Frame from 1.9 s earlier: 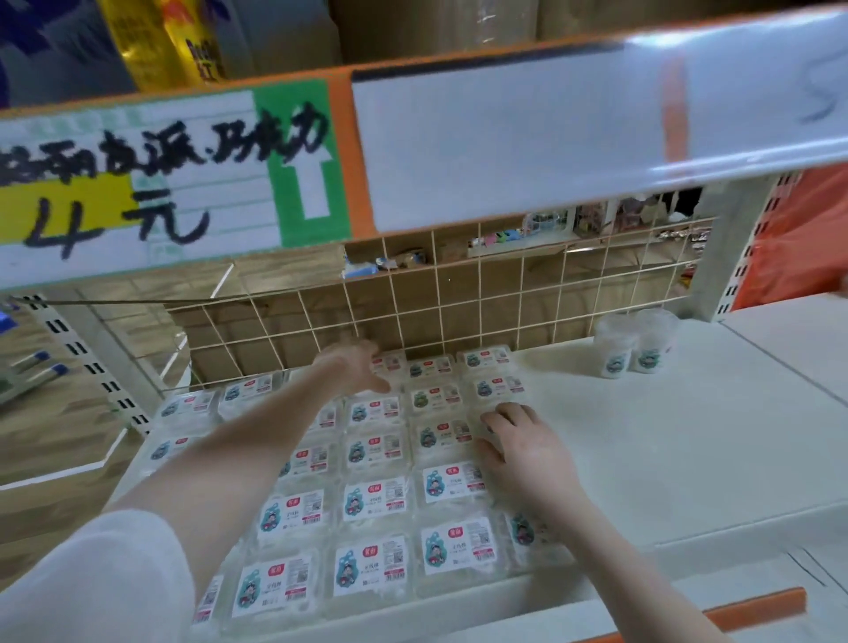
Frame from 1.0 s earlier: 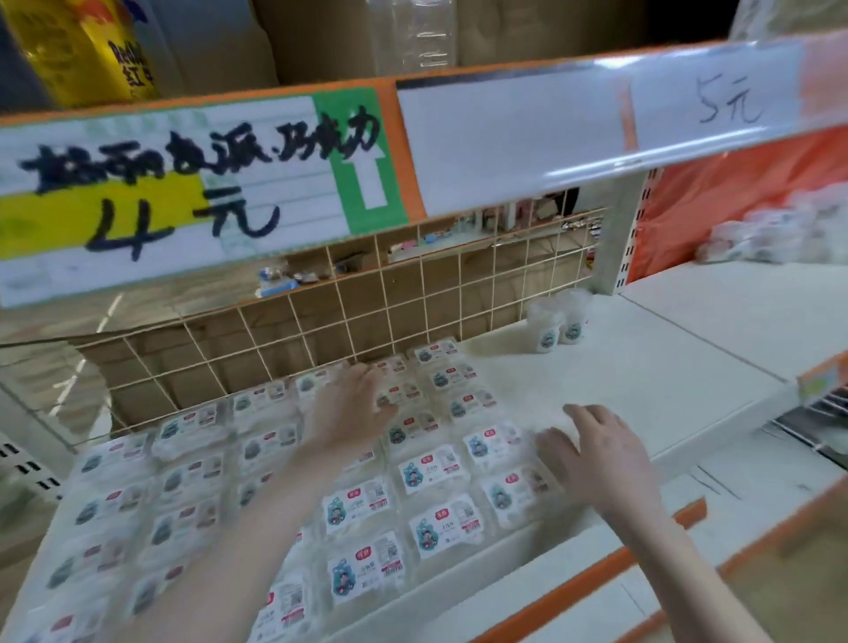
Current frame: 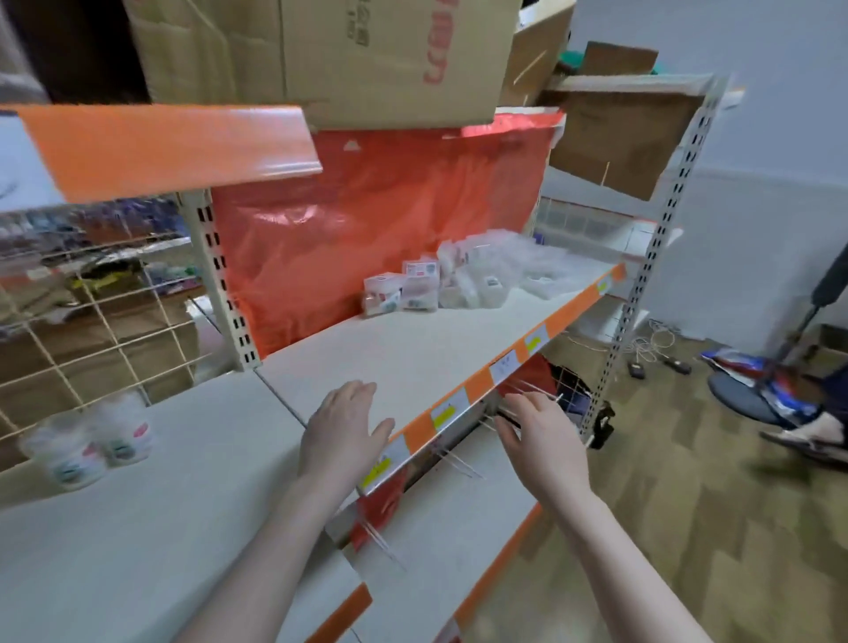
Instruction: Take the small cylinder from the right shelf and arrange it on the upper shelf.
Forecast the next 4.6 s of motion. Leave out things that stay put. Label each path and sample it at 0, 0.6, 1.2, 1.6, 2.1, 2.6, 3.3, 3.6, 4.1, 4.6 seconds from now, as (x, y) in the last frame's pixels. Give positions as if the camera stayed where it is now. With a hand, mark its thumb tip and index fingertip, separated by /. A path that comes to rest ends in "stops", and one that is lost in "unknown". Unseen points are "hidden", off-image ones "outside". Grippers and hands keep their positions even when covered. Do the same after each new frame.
small clear cylinder container: (492, 289) (492, 289) (493, 283) (493, 285) (511, 296) (521, 297) (522, 296) (521, 297) (513, 297) (514, 307)
small clear plastic box: hidden (467, 286) (467, 286) (467, 286) (467, 286) (469, 288) (481, 299) (484, 310) (482, 314) (471, 330)
left hand: (389, 409)/(373, 373) (435, 304)/(420, 286) (449, 311)/(425, 299) (447, 321)/(421, 311) (458, 305)/(435, 292) (474, 283)/(455, 266) (482, 296)/(469, 275) (491, 310)/(473, 299) (496, 313)/(473, 294) (485, 328)/(462, 316)
right hand: (505, 416)/(506, 402) (512, 299)/(517, 288) (488, 298)/(490, 285) (489, 300)/(491, 288) (518, 315)/(510, 289) (529, 314)/(521, 289) (530, 309)/(520, 288) (532, 309)/(520, 288) (512, 301)/(510, 290) (500, 299)/(489, 289)

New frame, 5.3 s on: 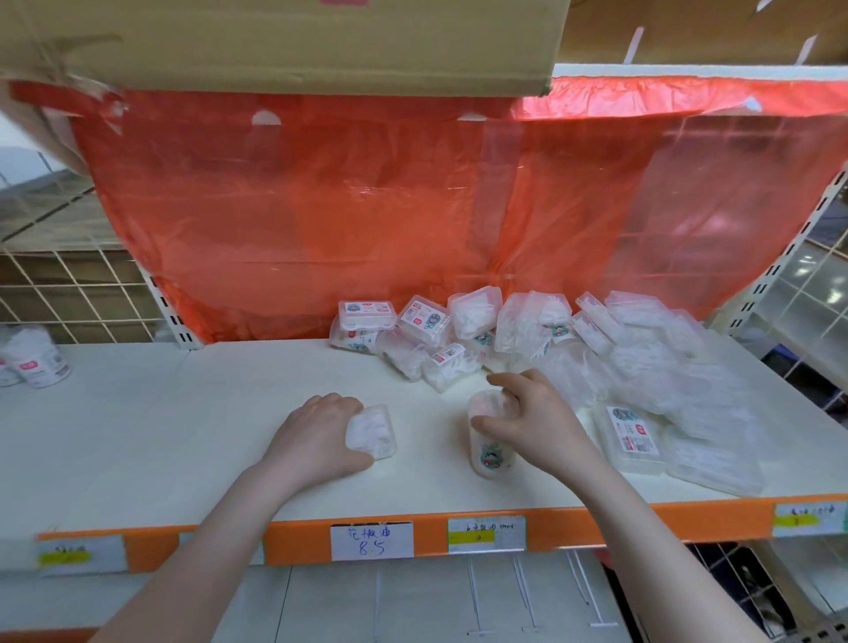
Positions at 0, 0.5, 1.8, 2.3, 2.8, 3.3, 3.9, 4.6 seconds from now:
small clear cylinder container: (492, 434) (491, 439) (19, 393) (40, 356) (63, 360) (59, 359) stops
small clear plastic box: (368, 434) (340, 448) outside outside outside outside outside outside
left hand: (374, 446)/(367, 405) (350, 463)/(341, 411) outside outside outside outside outside outside
right hand: (472, 414)/(484, 369) (476, 425)/(477, 378) outside/(46, 356) (6, 341)/(39, 331) (25, 353)/(64, 331) (16, 339)/(62, 316) outside outside

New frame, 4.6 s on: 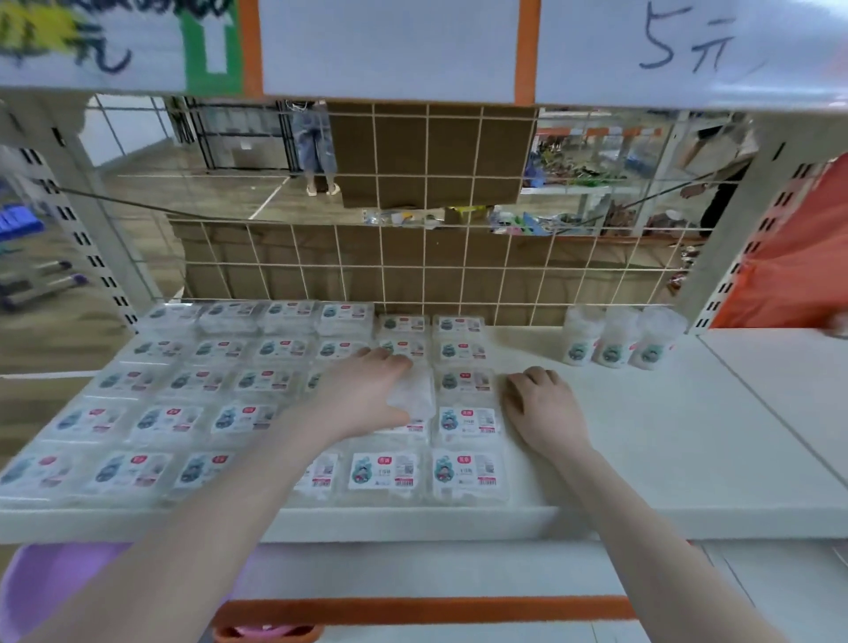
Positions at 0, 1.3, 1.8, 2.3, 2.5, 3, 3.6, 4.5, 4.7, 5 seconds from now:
small clear plastic box: (412, 392) (417, 360) (409, 372) (417, 376) (408, 376) (408, 391) (416, 351) (408, 318) stops
left hand: (410, 401)/(411, 357) (425, 368)/(433, 336) (403, 391)/(434, 335) (407, 405)/(454, 350) (412, 411)/(444, 344) (392, 413)/(439, 351) (414, 376)/(428, 334) (403, 335)/(406, 294) stops

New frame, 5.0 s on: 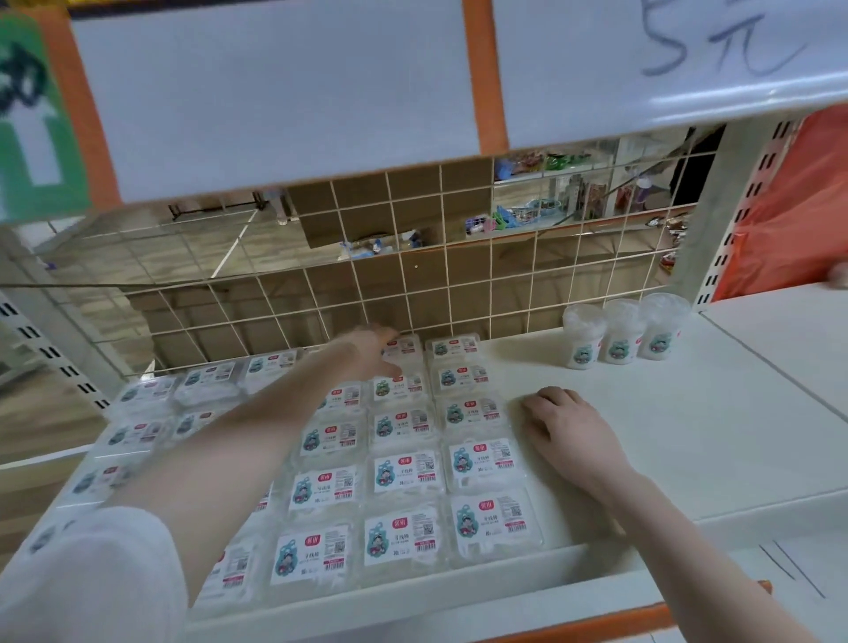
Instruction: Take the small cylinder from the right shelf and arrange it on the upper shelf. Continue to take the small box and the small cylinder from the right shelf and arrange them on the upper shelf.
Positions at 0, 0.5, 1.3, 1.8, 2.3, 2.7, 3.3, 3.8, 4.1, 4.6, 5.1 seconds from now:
left hand: (400, 368)/(394, 325) (424, 380)/(417, 341) outside outside outside outside outside outside outside outside outside
right hand: (527, 417)/(521, 401) (637, 447)/(633, 423) outside outside outside outside outside outside outside outside outside

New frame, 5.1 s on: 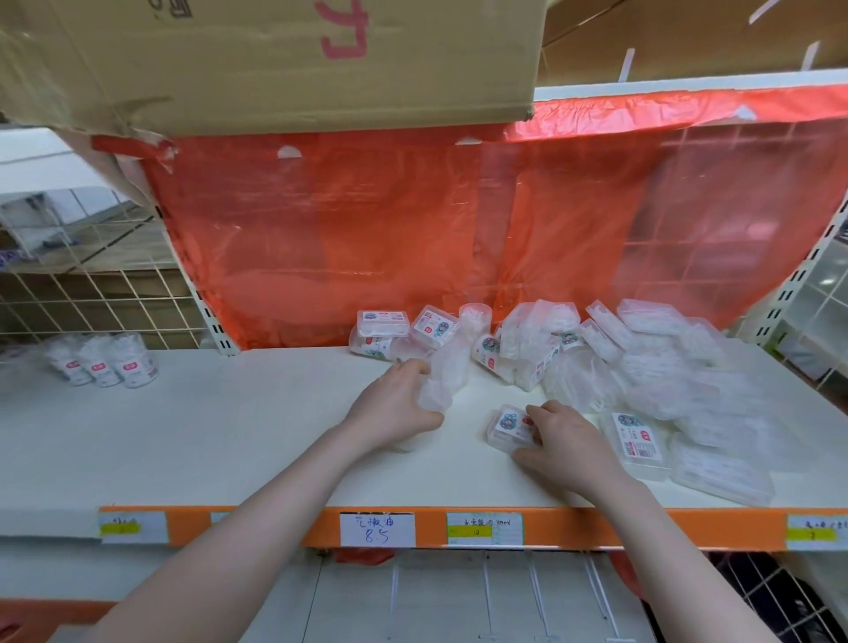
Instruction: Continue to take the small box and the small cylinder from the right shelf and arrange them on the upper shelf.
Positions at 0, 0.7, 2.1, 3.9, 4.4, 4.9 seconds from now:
small clear cylinder container: (427, 403) (389, 425) outside hidden hidden (14, 377)
small clear plastic box: (513, 430) (497, 429) (145, 464) (64, 423) (69, 424) (61, 423)
left hand: (437, 412)/(427, 365) (413, 411)/(393, 379) outside unknown
right hand: (515, 442)/(527, 423) (501, 442)/(512, 427) (128, 490)/(161, 462) (38, 435)/(82, 410) (43, 436)/(88, 410) (39, 436)/(80, 405)

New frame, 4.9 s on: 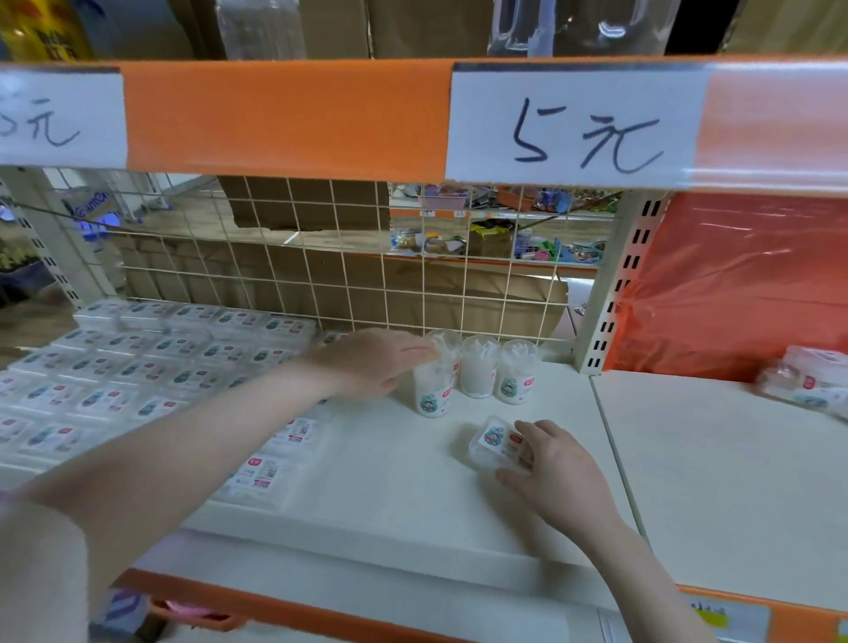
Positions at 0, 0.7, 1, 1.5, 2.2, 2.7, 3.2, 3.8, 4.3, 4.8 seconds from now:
small clear plastic box: (500, 445) (359, 421) (340, 404) (333, 342) (338, 334) (337, 334) stops
left hand: (397, 370)/(437, 343) (222, 428)/(228, 386) (232, 416)/(238, 378) (242, 407)/(242, 379) (245, 410)/(244, 378) (242, 409)/(244, 378) (243, 409)/(243, 379) (241, 409)/(241, 380) (261, 410)/(260, 381) (470, 472)/(458, 421)
right hand: (496, 462)/(512, 426) (349, 442)/(378, 410) (328, 423)/(358, 382) (329, 368)/(344, 348) (334, 352)/(346, 323) (334, 348)/(344, 332) (337, 344)/(341, 331) (335, 339)/(342, 324) (397, 451)/(414, 422) (658, 565)/(679, 532)

